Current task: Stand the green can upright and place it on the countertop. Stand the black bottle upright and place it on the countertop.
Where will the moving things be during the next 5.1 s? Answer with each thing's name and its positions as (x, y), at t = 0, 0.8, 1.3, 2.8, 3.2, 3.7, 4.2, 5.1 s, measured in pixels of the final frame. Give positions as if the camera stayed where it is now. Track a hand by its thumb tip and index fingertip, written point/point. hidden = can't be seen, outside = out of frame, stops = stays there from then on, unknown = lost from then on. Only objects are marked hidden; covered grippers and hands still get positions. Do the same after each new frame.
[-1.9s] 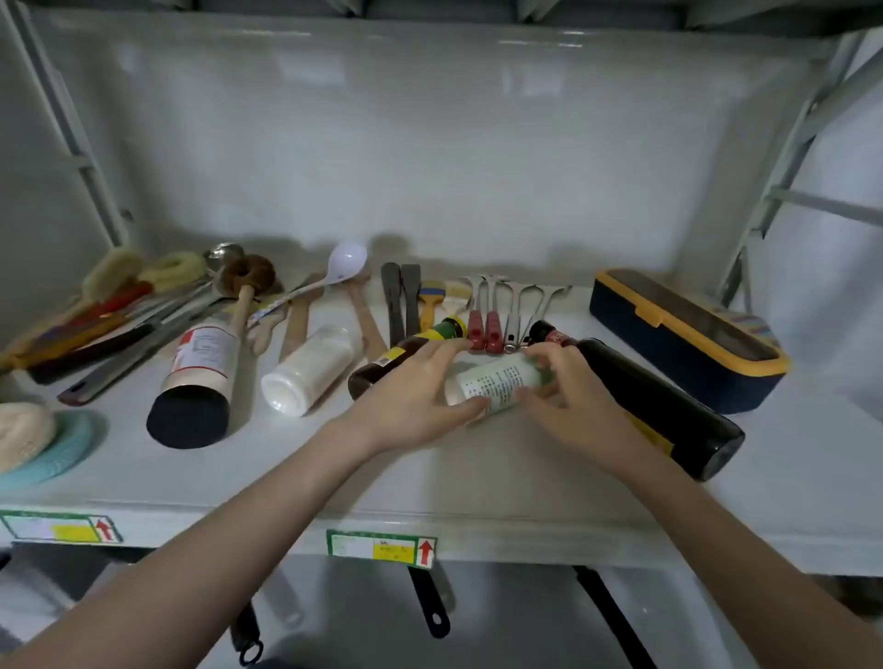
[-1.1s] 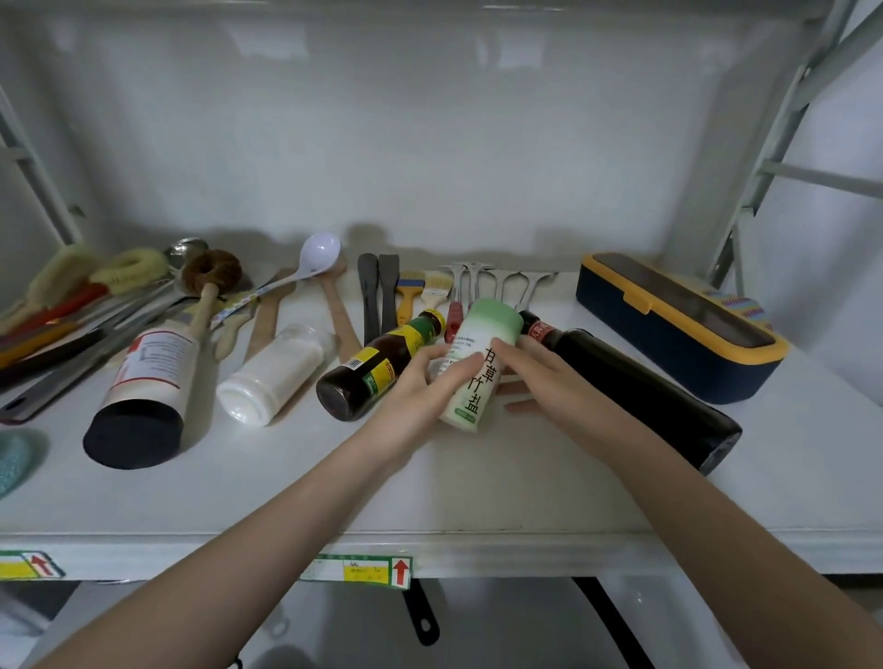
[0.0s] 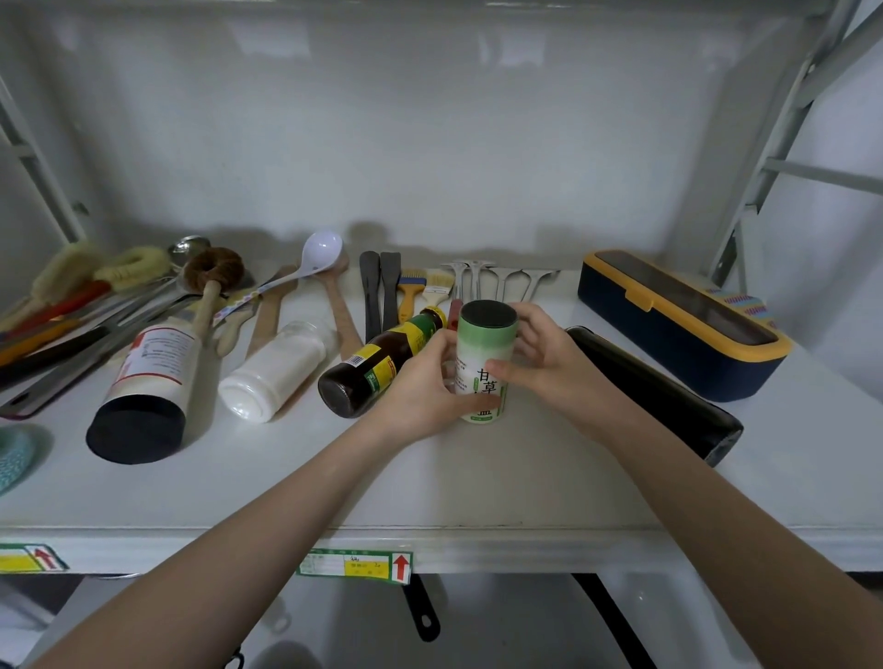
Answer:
black soy sauce bottle: (646, 390) (646, 390) (646, 390) (657, 335) (651, 320) (633, 314) (630, 311) (628, 307)
left hand: (501, 399)/(479, 344) (509, 374)/(468, 292) (634, 320)/(637, 266) (693, 307)/(626, 274) (679, 329)/(628, 264) (643, 388)/(616, 324) (649, 381)/(607, 320) (629, 413)/(591, 335)
right hand: (480, 368)/(486, 311) (495, 363)/(506, 294) (607, 326)/(606, 284) (628, 363)/(639, 309) (613, 362)/(637, 298) (599, 391)/(630, 338) (642, 345)/(643, 279) (640, 298)/(635, 264)

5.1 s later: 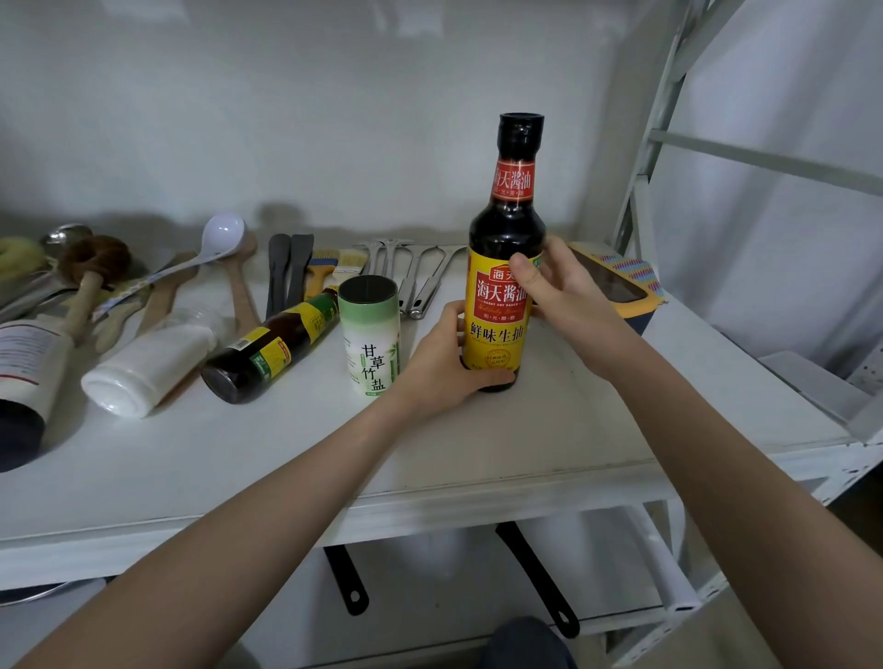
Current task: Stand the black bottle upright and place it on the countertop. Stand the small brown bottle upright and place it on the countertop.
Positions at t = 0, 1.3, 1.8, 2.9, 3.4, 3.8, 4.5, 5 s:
small brown bottle with yellow cap: (272, 345) (272, 345) (279, 335) (242, 293) (251, 303) (263, 303) (260, 310) (251, 307)
left hand: (513, 373)/(481, 303) (452, 286)/(433, 208) (286, 364)/(252, 306) (233, 339)/(258, 311) (256, 335)/(268, 306) (280, 363)/(263, 323) (272, 368)/(248, 300) (166, 314)/(162, 273)
right hand: (507, 261)/(507, 230) (513, 202)/(518, 142) (258, 293)/(244, 266) (230, 333)/(261, 274) (226, 358)/(271, 310) (245, 386)/(282, 335) (244, 373)/(279, 310) (237, 285)/(240, 224)

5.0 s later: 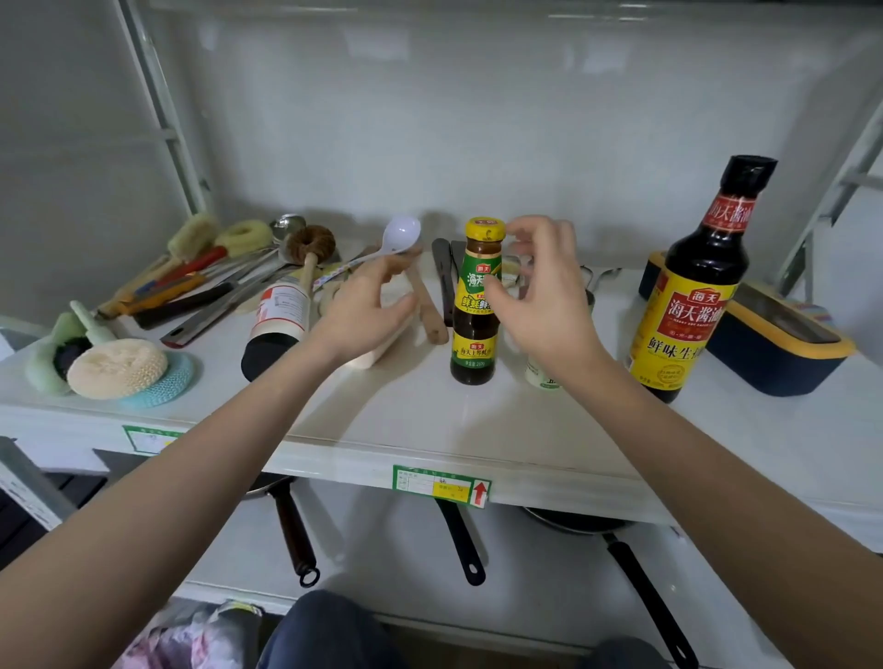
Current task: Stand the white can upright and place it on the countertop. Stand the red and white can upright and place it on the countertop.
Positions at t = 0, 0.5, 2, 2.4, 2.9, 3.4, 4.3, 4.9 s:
white can with orange label: (378, 331) (372, 324) (394, 316) (392, 316) (391, 317) stops
red and white can with black lid: (277, 328) (277, 328) (277, 328) (277, 328) (277, 328) (277, 328) (282, 329) (272, 299)
left hand: (414, 292)/(409, 261) (391, 350)/(366, 287) (395, 318)/(384, 287) (398, 323)/(380, 291) (411, 355)/(379, 303) (376, 325)/(343, 263) (238, 322)/(265, 311) (299, 342)/(276, 295)
right hand: (492, 277)/(502, 231) (392, 325)/(396, 303) (366, 344)/(393, 299) (401, 305)/(404, 246) (365, 281)/(376, 257) (351, 258)/(351, 239) (228, 332)/(280, 302) (237, 277)/(283, 239)

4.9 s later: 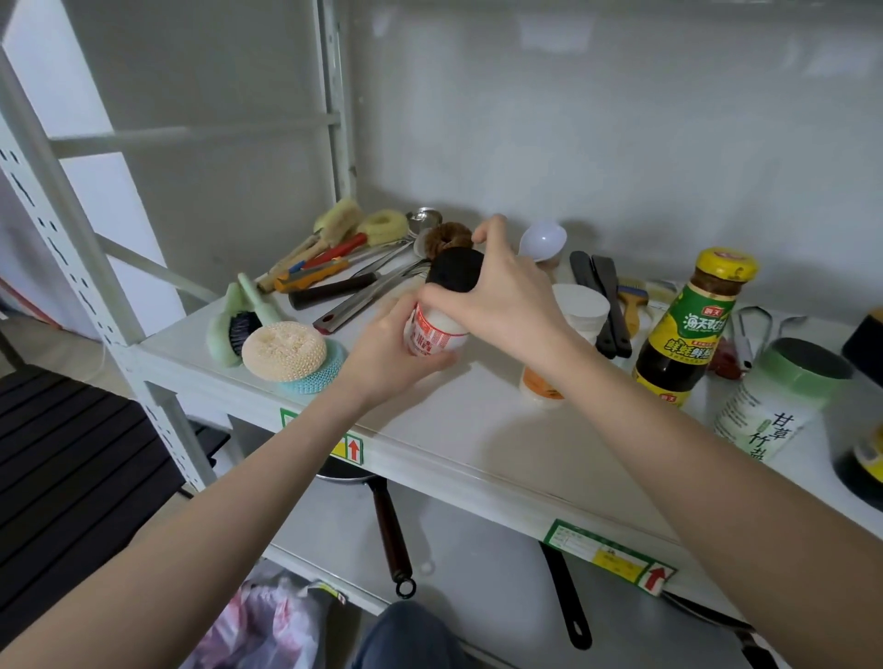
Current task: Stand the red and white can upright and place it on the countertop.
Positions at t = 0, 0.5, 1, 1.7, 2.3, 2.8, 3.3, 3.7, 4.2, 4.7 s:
red and white can with black lid: (441, 306) (442, 311) (451, 311) (460, 311) stops
left hand: (458, 355)/(438, 300) (467, 370)/(436, 304) (472, 372)/(436, 310) (479, 368)/(446, 311) (471, 354)/(425, 281) (567, 352)/(560, 270) (573, 357)/(562, 281) (582, 345)/(543, 247) (682, 399)/(645, 320) (682, 418)/(644, 358)
right hand: (425, 283)/(474, 246) (424, 271)/(427, 252) (443, 275)/(435, 253) (453, 272)/(448, 249) (484, 278)/(480, 229) (610, 306)/(571, 275) (601, 317)/(576, 314) (625, 294)/(587, 280) (829, 337)/(855, 279) (729, 445)/(769, 400)

